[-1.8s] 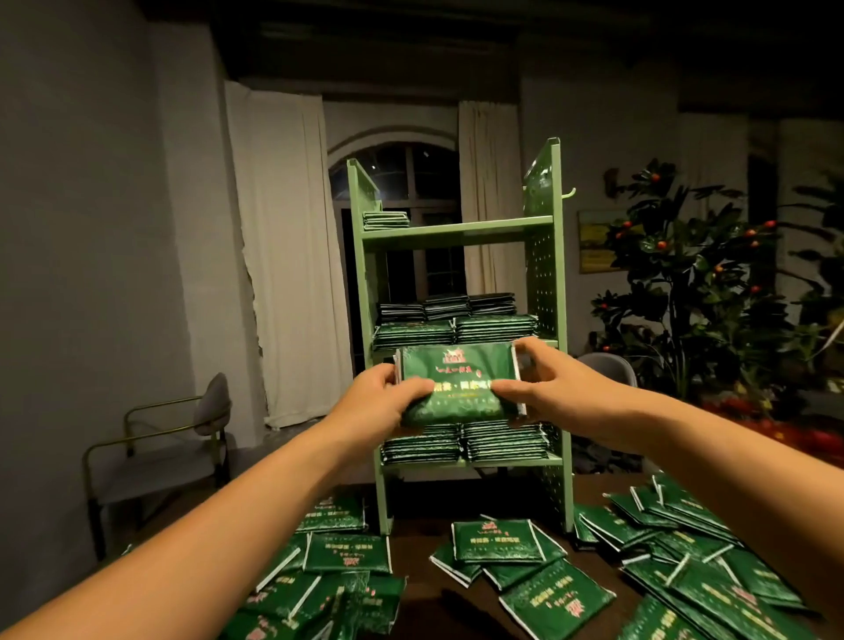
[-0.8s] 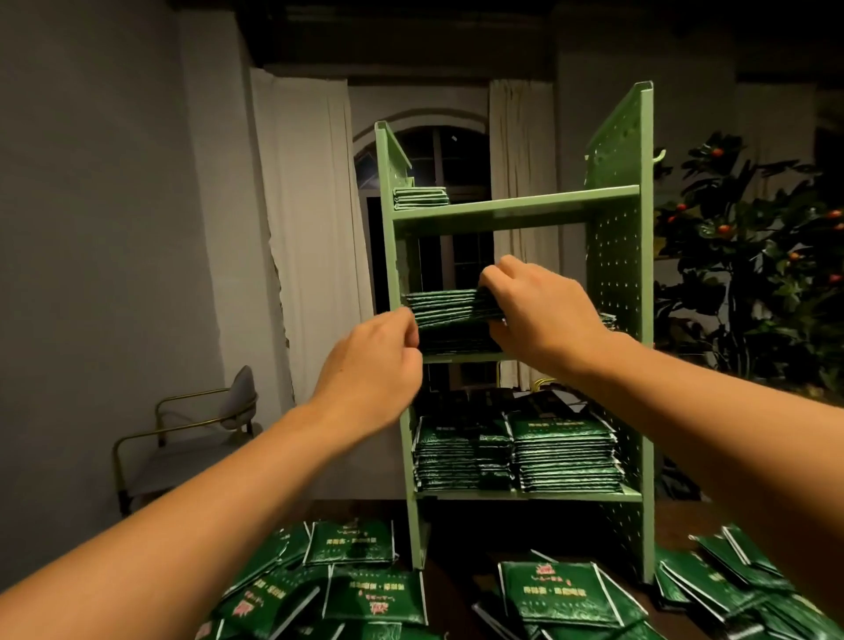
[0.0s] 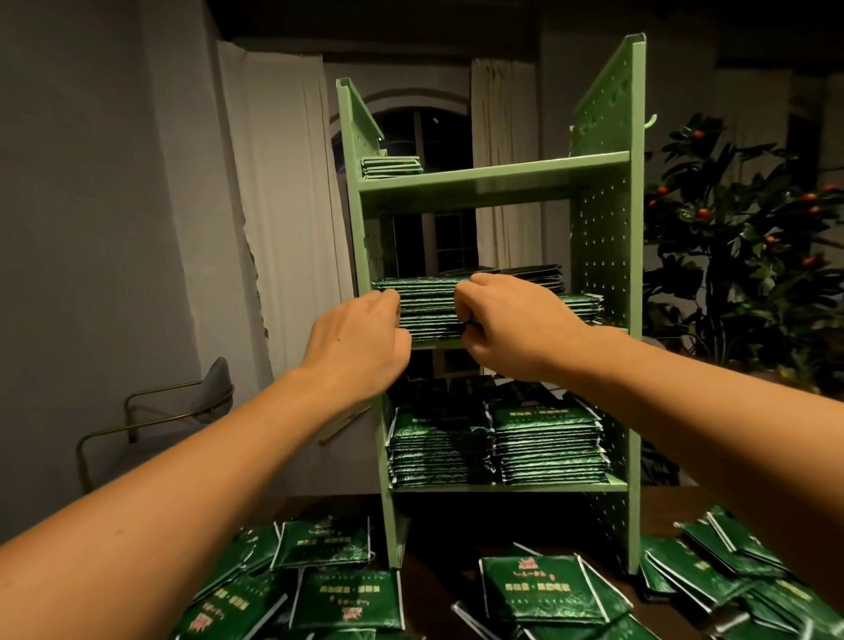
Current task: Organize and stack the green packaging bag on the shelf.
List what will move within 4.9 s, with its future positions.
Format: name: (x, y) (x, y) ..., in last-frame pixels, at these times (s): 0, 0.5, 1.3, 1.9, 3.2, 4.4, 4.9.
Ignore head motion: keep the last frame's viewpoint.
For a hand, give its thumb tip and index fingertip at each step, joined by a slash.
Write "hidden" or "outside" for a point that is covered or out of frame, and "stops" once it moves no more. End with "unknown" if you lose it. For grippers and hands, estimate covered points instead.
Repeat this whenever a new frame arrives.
stack of green packets: hidden hidden outside outside outside outside (422, 604)
left hand: (396, 317)/(391, 323) (404, 383)/(404, 391) outside outside outside outside (412, 610)/(392, 579)
right hand: (466, 328)/(468, 319) (524, 387)/(527, 386) outside outside outside outside outside/(505, 564)

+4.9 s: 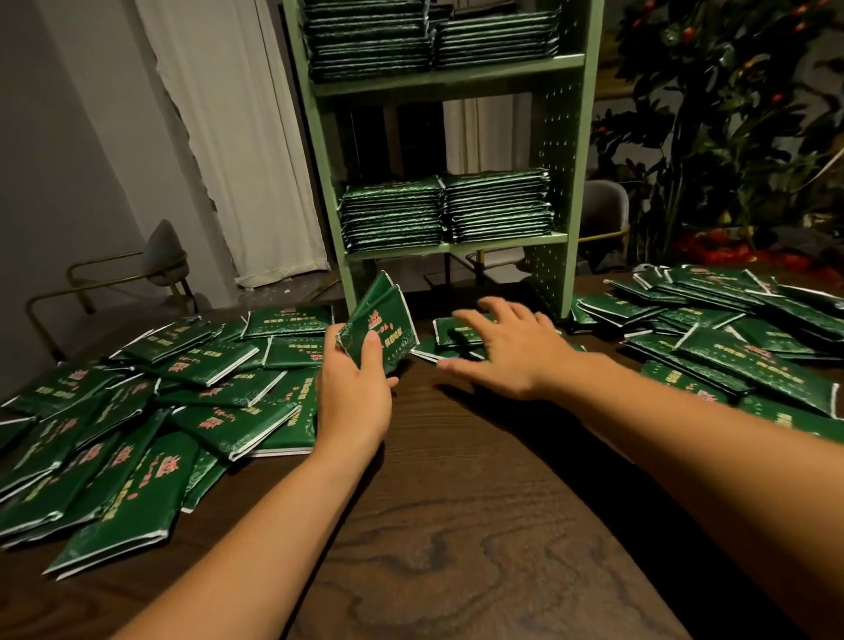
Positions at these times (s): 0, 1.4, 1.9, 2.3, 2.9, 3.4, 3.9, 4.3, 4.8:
stack of green packets: (378, 326) (405, 345) (465, 340) (451, 339) (449, 368) (431, 341) (439, 343) stops
green packet: hidden (545, 460) (572, 474) stops
left hand: (368, 324)/(351, 315) (395, 345)/(386, 332) (398, 349)/(382, 329) (392, 332)/(396, 334) (423, 347)/(431, 341) (371, 319)/(408, 327) (438, 357)/(450, 343) (425, 337)/(443, 332) (424, 336)/(445, 335)
right hand: (436, 359)/(453, 308) (485, 401)/(458, 375) (522, 305)/(510, 310) (513, 321)/(509, 335) (493, 346)/(477, 324) (496, 348)/(504, 349) (466, 361)/(467, 356) (475, 351)/(472, 341) (482, 357)/(476, 345)

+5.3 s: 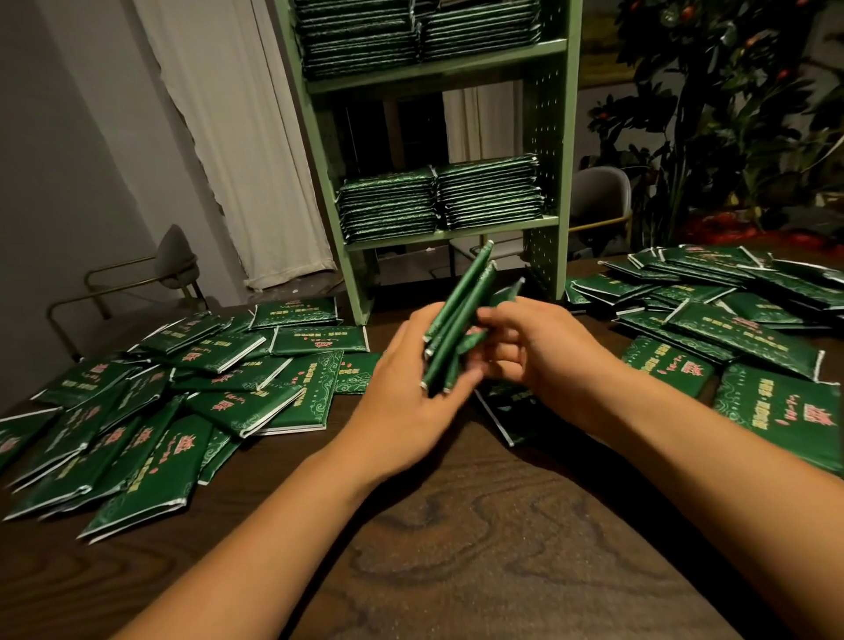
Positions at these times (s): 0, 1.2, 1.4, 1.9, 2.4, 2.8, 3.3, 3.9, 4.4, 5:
stack of green packets: (462, 321) (443, 350) (449, 350) (447, 302) (459, 226) (471, 136) (489, 60) outside (483, 8) (476, 7)
left hand: (485, 371)/(465, 306) (434, 372)/(412, 329) (423, 367)/(412, 328) (426, 311)/(407, 283) (438, 212)/(402, 146) (435, 112)/(401, 89) (456, 7)/(455, 40) (417, 29)/(430, 46) (474, 5)/outside (461, 5)/outside
right hand: (476, 315)/(468, 321) (480, 360)/(467, 288) (480, 356)/(488, 288) (473, 317)/(477, 290) (493, 202)/(508, 165) (514, 98)/(506, 70) outside outside outside outside

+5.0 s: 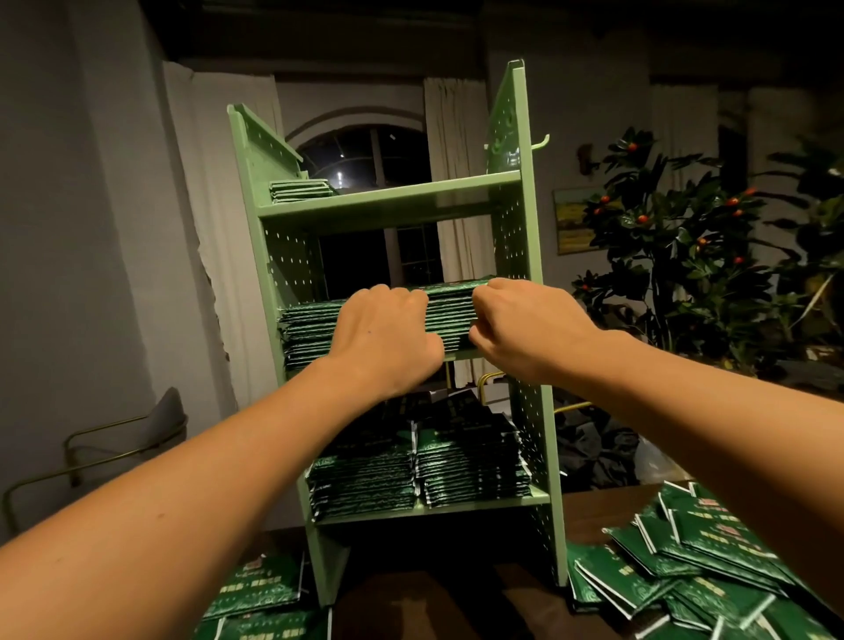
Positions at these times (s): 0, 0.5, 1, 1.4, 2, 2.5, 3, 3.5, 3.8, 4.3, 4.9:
left hand: (433, 323)/(417, 319) (384, 360)/(372, 360) (183, 507)/(175, 501) outside/(47, 609) outside outside outside outside outside outside outside
right hand: (462, 317)/(479, 315) (447, 352)/(469, 355) (200, 539)/(242, 493) outside/(111, 616) outside outside outside outside outside outside/(477, 623) outside

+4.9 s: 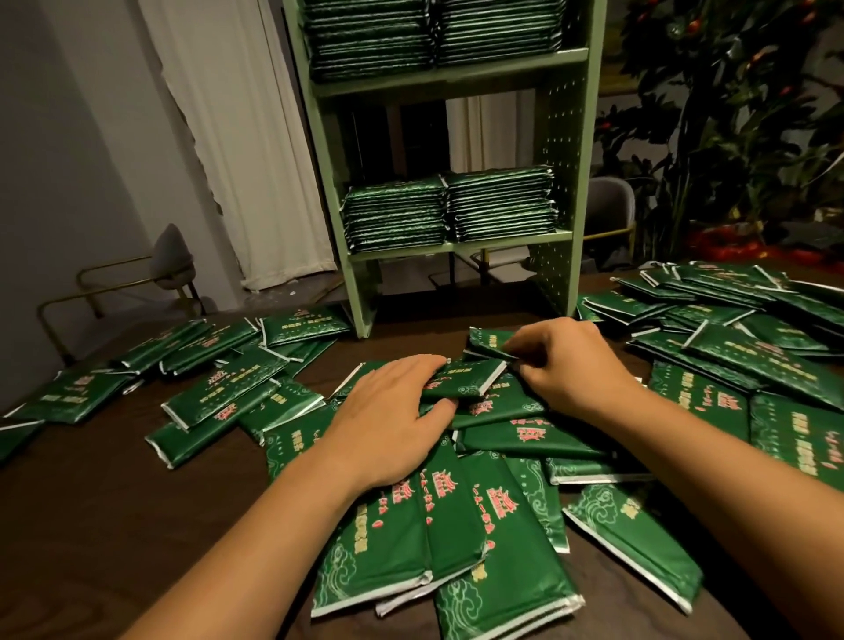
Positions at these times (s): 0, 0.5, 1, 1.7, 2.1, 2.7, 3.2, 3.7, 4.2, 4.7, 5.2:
stack of green packets: (472, 367) (453, 367) (457, 368) (434, 331) (464, 346) (448, 350) (431, 343) (388, 308) (381, 338) (399, 348) (433, 324)
left hand: (452, 391)/(448, 348) (448, 392)/(424, 341) (445, 384)/(432, 362) (424, 323)/(412, 299) (416, 359)/(419, 335) (440, 346)/(445, 336) (425, 363)/(424, 336) (383, 305)/(389, 317) (365, 320)/(375, 357) (384, 333)/(402, 351) (388, 335)/(397, 348)
right hand: (517, 363)/(501, 345) (457, 411)/(451, 364) (481, 369)/(462, 354) (502, 305)/(488, 305) (528, 328)/(520, 323) (500, 301)/(475, 316) (506, 284)/(470, 331) (486, 311)/(480, 341) (475, 425)/(458, 347) (472, 390)/(456, 378) (518, 303)/(497, 293)

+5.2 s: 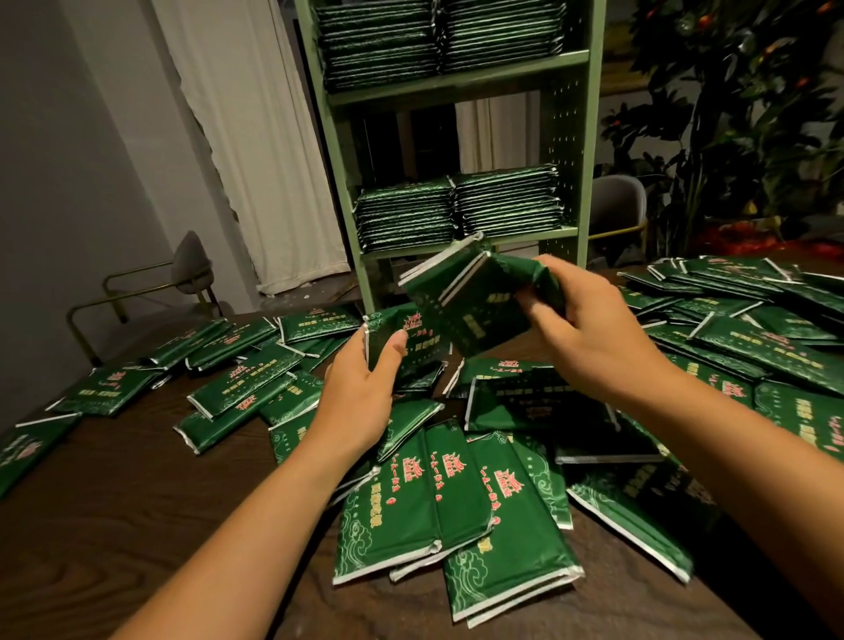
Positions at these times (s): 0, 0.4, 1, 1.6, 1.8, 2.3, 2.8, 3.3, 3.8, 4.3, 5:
stack of green packets: (442, 317) (444, 338) (460, 327) (464, 364) (459, 362) (453, 339) (453, 262) (451, 130) (419, 20) outside outside
left hand: (400, 327)/(409, 340) (430, 326)/(440, 321) (458, 349)/(457, 334) (440, 378)/(430, 330) (447, 368)/(412, 323) (450, 338)/(393, 291) (432, 266)/(415, 242) (420, 129)/(392, 104) (376, 14)/(384, 50) outside (351, 64)/(348, 43)
right hand: (523, 294)/(502, 286) (501, 331)/(476, 317) (479, 331)/(516, 285) (488, 369)/(484, 296) (479, 351)/(483, 291) (487, 341)/(487, 284) (491, 250)/(504, 191) (488, 107)/(499, 98) outside outside outside

